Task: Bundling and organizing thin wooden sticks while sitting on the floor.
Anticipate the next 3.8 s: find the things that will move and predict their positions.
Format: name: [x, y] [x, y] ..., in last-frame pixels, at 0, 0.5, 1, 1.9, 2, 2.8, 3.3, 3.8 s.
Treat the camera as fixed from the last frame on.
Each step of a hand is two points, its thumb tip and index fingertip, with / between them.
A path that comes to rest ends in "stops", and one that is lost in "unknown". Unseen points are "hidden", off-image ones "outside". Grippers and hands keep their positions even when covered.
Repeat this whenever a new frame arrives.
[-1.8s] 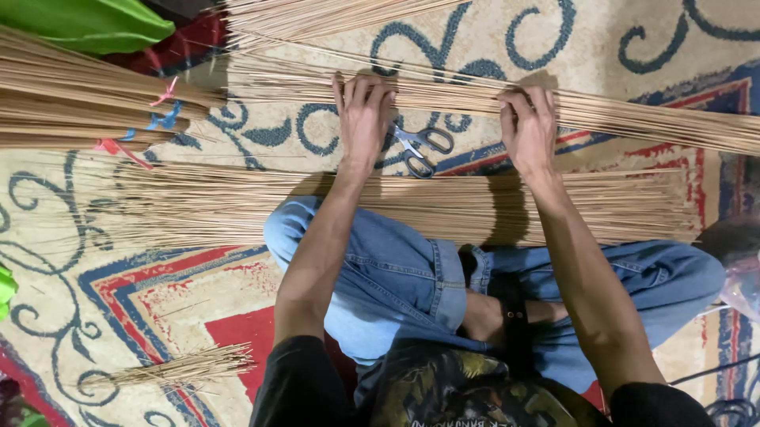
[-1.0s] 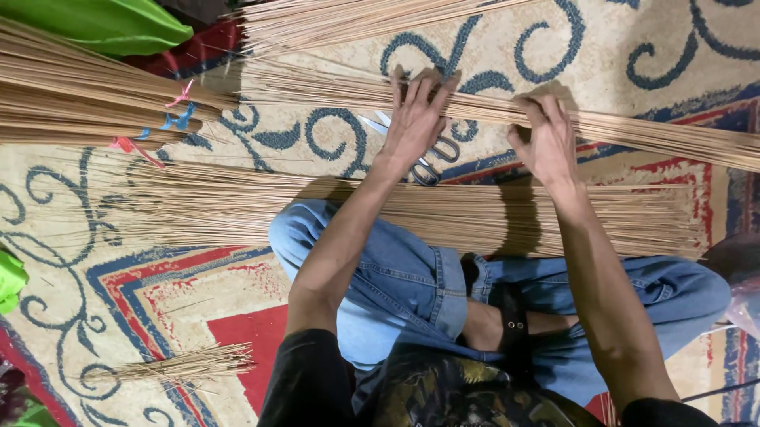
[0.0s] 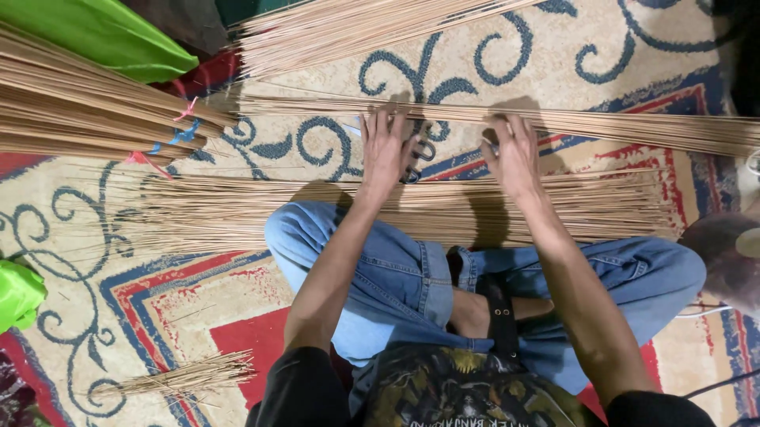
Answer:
single thin wooden stick: hidden hidden [458, 196] [516, 177] [509, 168] [473, 121] hidden hidden
left hand: [417, 139]/[406, 114] [435, 240]/[431, 207] [432, 197]/[425, 198] [442, 184]/[437, 186] [405, 171]/[396, 173] [419, 125]/[416, 122] [448, 108]/[446, 106] [423, 101]/[422, 91]
right hand: [483, 145]/[486, 123] [451, 229]/[453, 228] [492, 204]/[500, 199] [478, 188]/[475, 183] [518, 175]/[515, 171] [497, 125]/[489, 121] [502, 112]/[503, 99] [505, 101]/[499, 97]

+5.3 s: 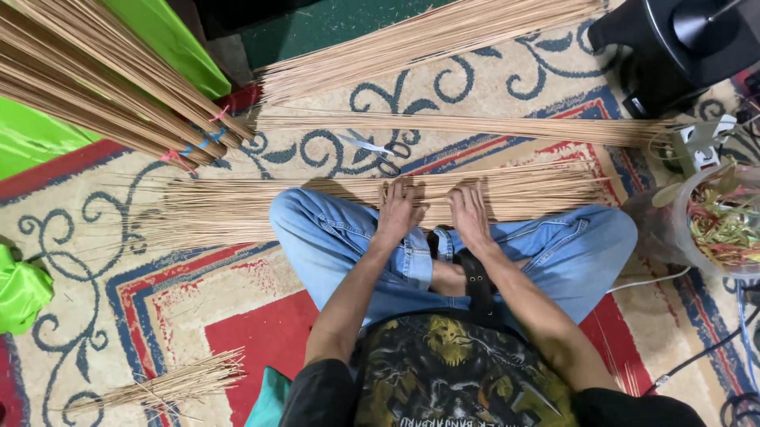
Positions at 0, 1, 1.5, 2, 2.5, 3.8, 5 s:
single thin wooden stick: hidden [435, 137] [430, 131] [417, 124] [437, 127] hidden hidden
left hand: [426, 211]/[416, 189] [385, 145]/[382, 144] [391, 134]/[387, 134] [375, 132]/[375, 133] [400, 129]/[399, 131] [400, 149]/[393, 130] [421, 194]/[417, 193]
right hand: [447, 198]/[450, 196] [470, 142]/[470, 142] [457, 135]/[456, 137] [443, 125]/[443, 126] [468, 129]/[466, 130] [452, 142]/[450, 134] [446, 190]/[449, 188]

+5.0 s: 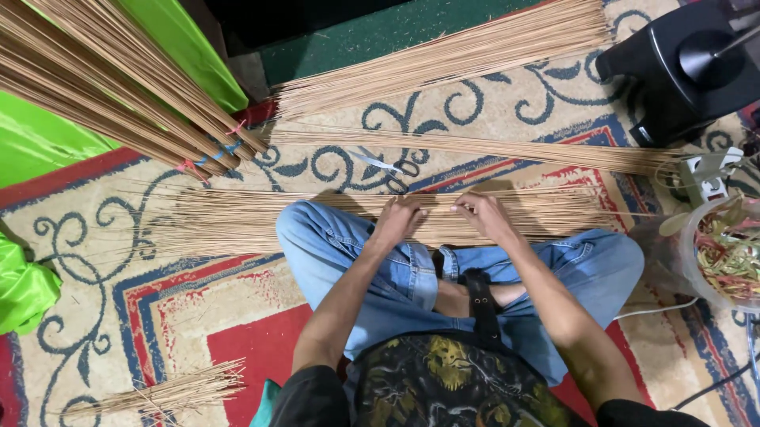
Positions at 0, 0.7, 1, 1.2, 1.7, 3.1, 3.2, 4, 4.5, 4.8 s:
single thin wooden stick: [445, 208] [402, 163] [433, 156] [439, 154] [438, 151] hidden hidden hidden hidden hidden
single thin wooden stick: hidden hidden hidden hidden hidden hidden hidden hidden [457, 181] [456, 149]
left hand: [427, 215]/[424, 213] [395, 166]/[393, 170] [397, 164]/[395, 167] [411, 157]/[410, 157] [398, 150]/[392, 153] [395, 143]/[394, 136] [396, 143]/[391, 129] [426, 239]/[425, 203] [417, 188]/[413, 192] [398, 165]/[393, 169]
right hand: [452, 212]/[455, 210] [413, 169]/[414, 170] [445, 157]/[447, 161] [450, 159]/[451, 163] [464, 155]/[464, 161] [451, 140]/[447, 138] [449, 143]/[445, 136] [432, 223]/[433, 223] [453, 184]/[454, 185] [461, 150]/[463, 153]

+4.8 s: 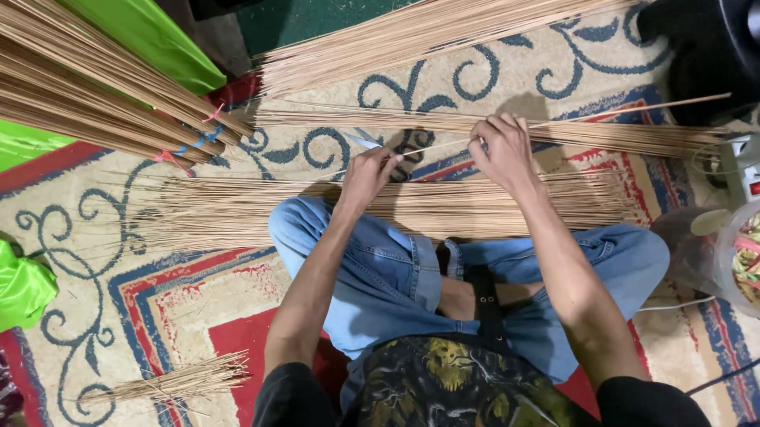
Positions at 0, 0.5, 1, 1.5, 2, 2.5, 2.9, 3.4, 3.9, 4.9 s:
single thin wooden stick: [469, 140] [431, 142] [450, 126] hidden hidden hidden hidden hidden hidden hidden
single thin wooden stick: hidden hidden hidden hidden hidden hidden hidden [439, 197] [440, 158] [442, 126]
left hand: [402, 159]/[396, 163] [418, 143]/[414, 147] [419, 128]/[414, 127] [405, 114]/[401, 113] [384, 115]/[380, 107] [437, 217]/[431, 194] [430, 227]/[426, 197] [418, 205]/[410, 210] [399, 173]/[398, 174] [400, 129]/[396, 132]
right hand: [475, 141]/[478, 144] [443, 147]/[443, 147] [482, 127]/[482, 131] [473, 124]/[465, 116] [462, 123]/[460, 119] [437, 210]/[436, 197] [439, 218]/[438, 217] [457, 205]/[454, 204] [446, 162]/[446, 158] [475, 133]/[474, 133]

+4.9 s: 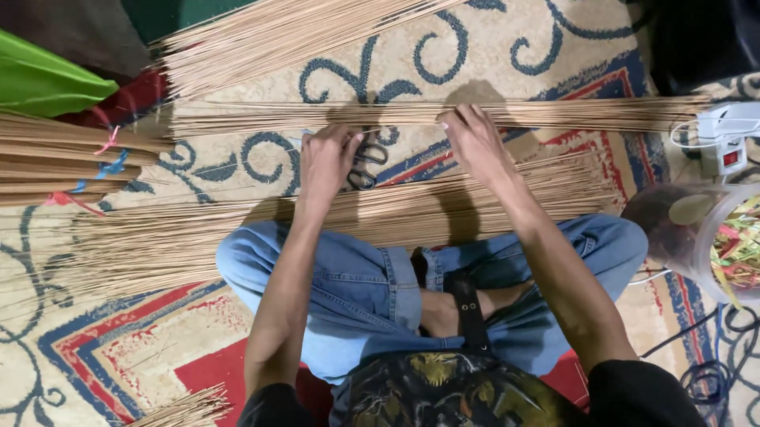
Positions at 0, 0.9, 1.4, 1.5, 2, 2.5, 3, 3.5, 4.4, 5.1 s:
single thin wooden stick: hidden hidden hidden hidden hidden [411, 199] [372, 179] [377, 147] hidden hidden
left hand: [361, 136]/[356, 139] [355, 121]/[348, 118] [410, 198]/[407, 166] [416, 236]/[409, 192] [409, 244]/[400, 197] [394, 212]/[392, 210] [348, 189]/[344, 186] [341, 160]/[332, 159] [359, 111]/[352, 112] [416, 140]/[417, 91]
right hand: [448, 129]/[447, 129] [434, 119]/[425, 114] [424, 188]/[417, 174] [418, 234]/[417, 212] [421, 231]/[422, 233] [410, 207]/[414, 202] [421, 174]/[422, 172] [443, 137]/[447, 138] [440, 109]/[435, 105] [471, 139]/[478, 87]

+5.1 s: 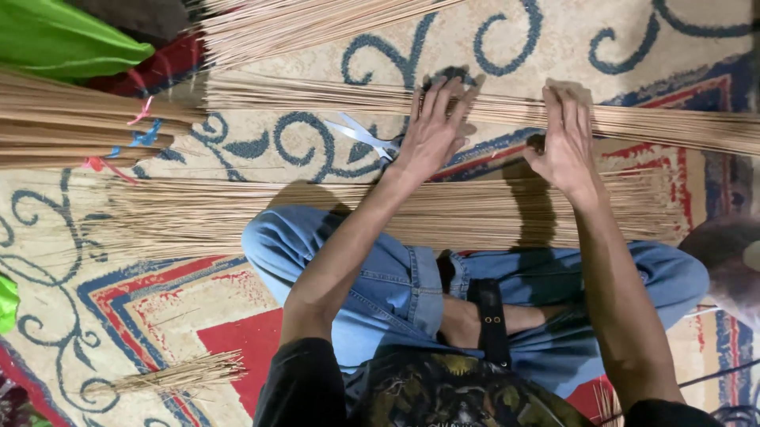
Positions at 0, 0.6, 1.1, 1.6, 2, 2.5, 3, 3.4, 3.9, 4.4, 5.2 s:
long bundle of thin wooden sticks: [493, 108] [517, 118] [506, 140] [526, 139] [522, 155] [438, 178] [353, 207] [313, 232] [297, 262] [308, 264] [306, 268]
left hand: [463, 140]/[474, 88] [468, 121]/[469, 106] [490, 166]/[484, 158] [467, 158]/[461, 145] [474, 180]/[474, 172] [425, 206]/[419, 196] [412, 227]/[408, 210] [431, 239]/[427, 222] [428, 258]/[415, 247] [463, 263]/[461, 251] [476, 271]/[469, 267]
right hand: [526, 147]/[546, 90] [559, 124]/[566, 110] [582, 148]/[575, 138] [569, 150]/[569, 134] [564, 165]/[563, 150] [528, 181]/[530, 163] [515, 190]/[521, 179] [482, 213]/[486, 202] [529, 250]/[545, 199] [596, 253]/[558, 186] [599, 239]/[564, 203]

